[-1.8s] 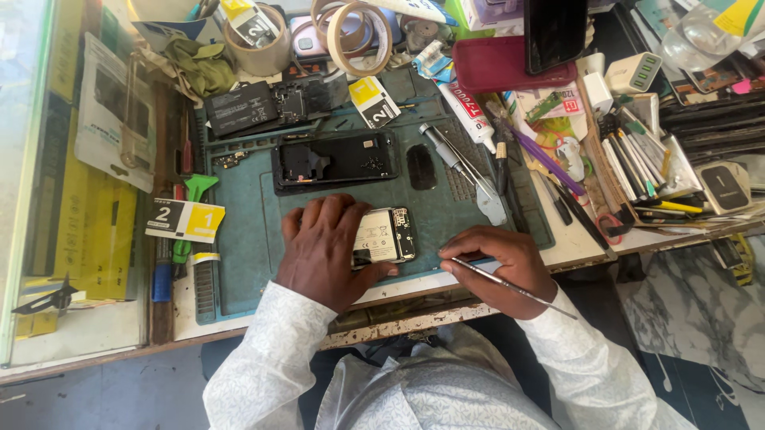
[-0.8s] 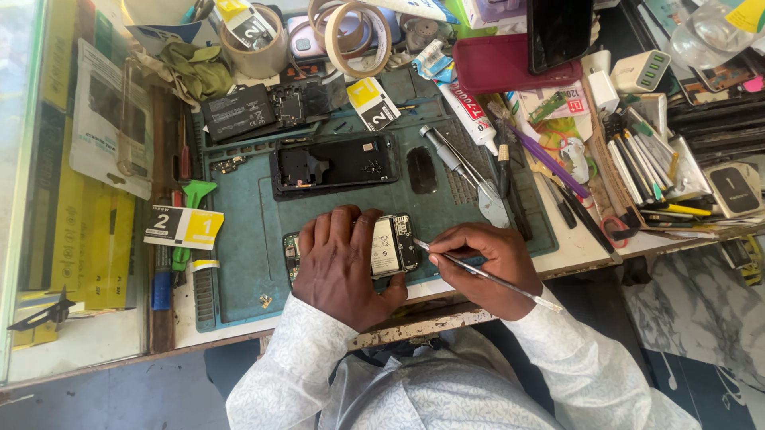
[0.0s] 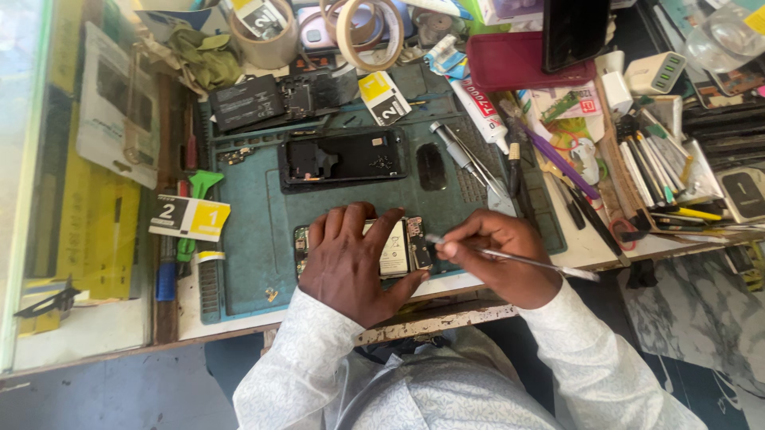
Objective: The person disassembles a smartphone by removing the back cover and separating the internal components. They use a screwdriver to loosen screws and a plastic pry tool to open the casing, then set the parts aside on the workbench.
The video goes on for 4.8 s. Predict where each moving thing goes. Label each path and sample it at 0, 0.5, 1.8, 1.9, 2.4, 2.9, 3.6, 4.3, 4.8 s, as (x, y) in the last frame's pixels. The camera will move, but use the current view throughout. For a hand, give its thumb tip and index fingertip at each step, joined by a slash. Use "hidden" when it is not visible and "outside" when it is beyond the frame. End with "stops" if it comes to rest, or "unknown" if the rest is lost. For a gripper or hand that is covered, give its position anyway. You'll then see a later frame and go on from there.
thin metal pry tool: (512, 258) (483, 270) (538, 229) (546, 224) (544, 232) (489, 208) (366, 180) (522, 187) (502, 250)
small black speaker module: (417, 245) (419, 243) (459, 193) (466, 191) (471, 203) (419, 174) (318, 152) (309, 165) (309, 165)
left hand: (419, 278)/(394, 208) (436, 277)/(393, 211) (428, 289)/(394, 215) (430, 289)/(394, 215) (428, 290)/(395, 218) (428, 282)/(391, 214) (431, 280)/(385, 222) (432, 281)/(385, 212) (435, 279)/(386, 211)
right hand: (451, 248)/(451, 243) (436, 250)/(436, 234) (478, 195)/(486, 183) (487, 194)/(495, 182) (493, 201)/(504, 186) (427, 182)/(437, 172) (334, 169)/(333, 160) (459, 173)/(444, 162) (453, 242)/(450, 230)

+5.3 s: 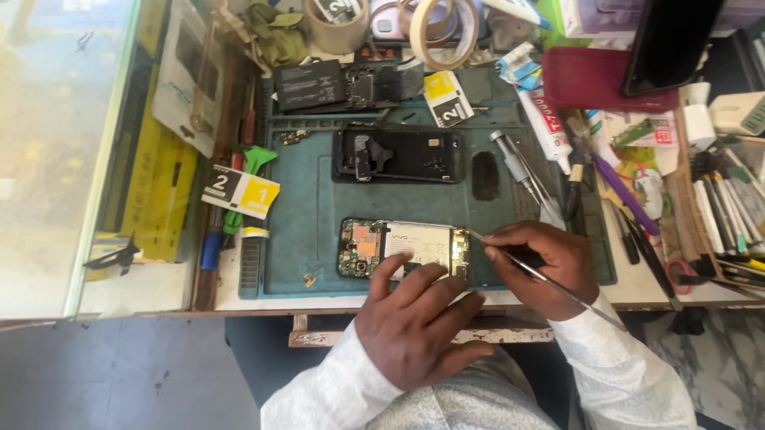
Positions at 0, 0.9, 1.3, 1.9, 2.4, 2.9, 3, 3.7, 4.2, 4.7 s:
thin metal pry tool: (545, 279) (541, 283) (538, 282) (532, 287) (534, 263) (510, 249) (510, 246) (512, 245) (506, 260) (534, 255)
left hand: (486, 349)/(472, 299) (454, 308)/(428, 226) (448, 291)/(428, 224) (449, 288)/(426, 223) (450, 289)/(428, 223) (451, 290)/(428, 224) (450, 290)/(428, 224) (450, 290)/(431, 224) (451, 291)/(431, 226) (448, 293)/(436, 227)
right hand: (491, 254)/(491, 241) (485, 260)/(489, 250) (483, 260)/(487, 246) (480, 260)/(486, 252) (486, 238)/(481, 225) (464, 229)/(468, 221) (464, 226)/(469, 219) (464, 228)/(471, 224) (465, 242)/(477, 238) (500, 227)/(492, 209)

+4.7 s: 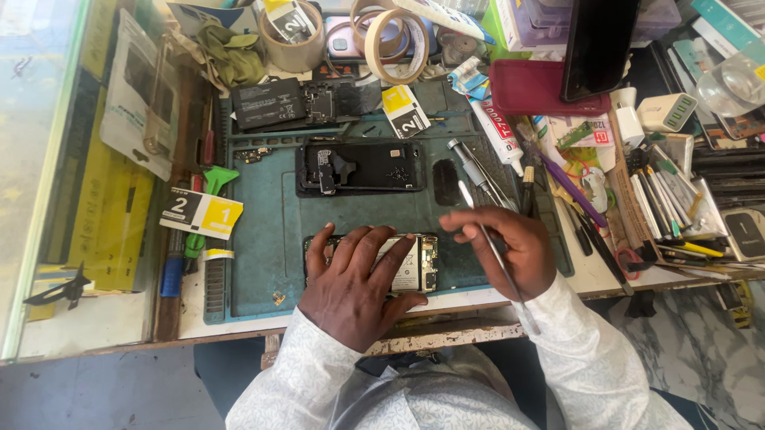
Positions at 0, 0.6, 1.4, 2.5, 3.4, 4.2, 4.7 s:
thin metal pry tool: (498, 258) (507, 248) (506, 248) (504, 234) (500, 233) (503, 237) (506, 237)
right hand: (464, 233)/(455, 216) (456, 249)/(450, 241) (451, 254)/(449, 243) (448, 243)/(448, 238) stops

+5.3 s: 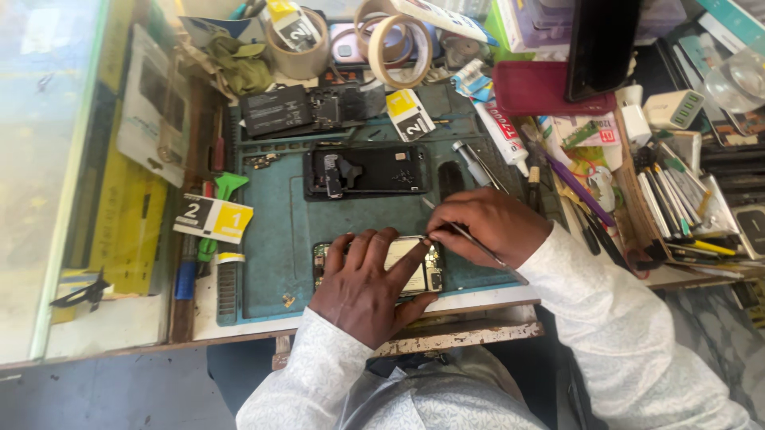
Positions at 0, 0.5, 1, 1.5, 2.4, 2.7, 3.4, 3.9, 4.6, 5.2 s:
opened smartphone with white battery: (377, 266) (375, 268) (377, 267) (376, 267) (393, 271) (399, 260) (405, 276) (400, 258) (377, 251) (364, 265)
thin metal pry tool: (476, 241) (463, 245) (482, 247) (484, 256) (522, 292) (522, 300) (512, 316) (497, 318) (493, 326) (471, 354)
left hand: (432, 297)/(421, 240) (433, 298)/(418, 240) (433, 300)/(410, 231) (432, 306)/(412, 228) (374, 307)/(310, 255) (389, 293)/(324, 222) (396, 295)/(380, 251) (426, 278)/(375, 217) (397, 244)/(345, 213) (357, 255)/(355, 206)
right hand: (436, 240)/(435, 232) (437, 244)/(443, 229) (441, 246)/(441, 231) (435, 266)/(425, 230) (461, 280)/(450, 243) (467, 287)/(458, 251) (448, 297)/(438, 283) (436, 297)/(439, 276) (447, 316)/(430, 282) (423, 330)/(423, 311)

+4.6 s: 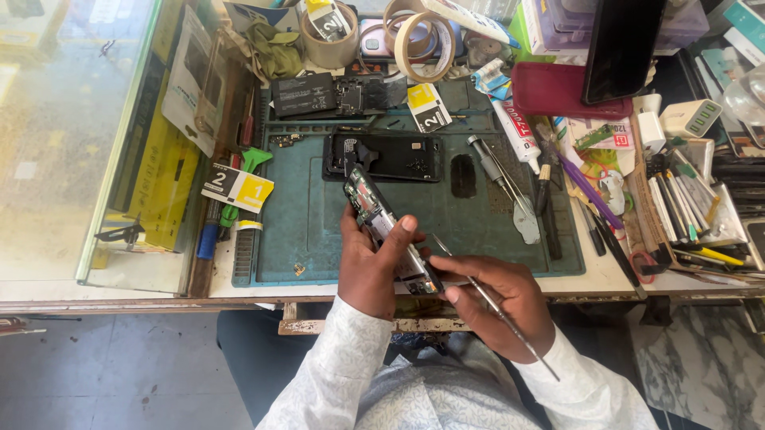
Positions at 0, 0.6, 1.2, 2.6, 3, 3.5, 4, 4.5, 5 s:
opened smartphone with white battery: (390, 229) (377, 239) (380, 260) (409, 297) (409, 297) (409, 309) (417, 304) stops
thin metal pry tool: (495, 307) (470, 330) (528, 311) (538, 212) (538, 204) (497, 178) (513, 181) (536, 204) (546, 213)
left hand: (409, 223)/(363, 195) (371, 227)/(373, 187) (353, 235)/(394, 193) (399, 253)/(439, 292) (402, 253)/(438, 294) (424, 269)/(450, 257) (438, 278)/(454, 254) (435, 279)/(451, 254) (432, 274)/(450, 255)
right hand: (451, 294)/(438, 262) (427, 304)/(429, 285) (467, 285)/(460, 269) (473, 231)/(461, 222) (474, 227)/(462, 221) (467, 226)/(462, 224) (482, 236)/(474, 242) (491, 244)/(480, 244) (492, 247)/(481, 244)

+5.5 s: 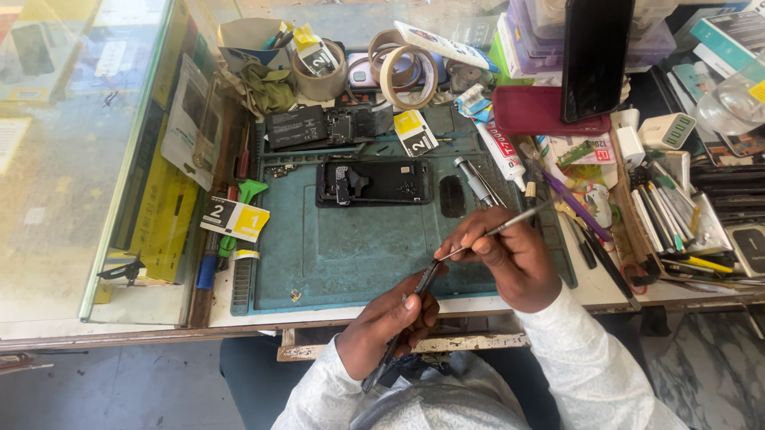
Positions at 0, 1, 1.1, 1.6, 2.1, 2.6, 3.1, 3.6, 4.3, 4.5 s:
opened smartphone with white battery: (402, 325) (401, 319) (399, 317) (380, 296) (349, 292) (350, 294) (358, 296) (371, 303) (380, 309) (381, 309)
thin metal pry tool: (500, 228) (554, 215) (553, 238) (475, 347) (494, 273) (499, 258) (495, 253) stops
silver metal tweezers: (490, 189) (490, 189) (490, 189) (490, 189) (490, 189) (490, 189) (490, 189) (519, 229) (488, 261) (491, 257)
left hand: (411, 290)/(442, 270) (397, 285)/(433, 261) (392, 280)/(431, 258) (337, 255)/(396, 235) (308, 259)/(366, 227) (315, 262)/(370, 227) (332, 271)/(376, 232) (358, 283)/(390, 235) (382, 300)/(410, 253) (382, 301)/(410, 254)
right hand: (479, 247)/(470, 245) (536, 250)/(551, 266) (532, 258)/(535, 261) (433, 338)/(433, 323) (474, 284)/(494, 295) (489, 266)/(507, 252) (514, 215)/(511, 189) (486, 233)/(487, 223) (451, 266)/(451, 262) (456, 265)/(455, 262)

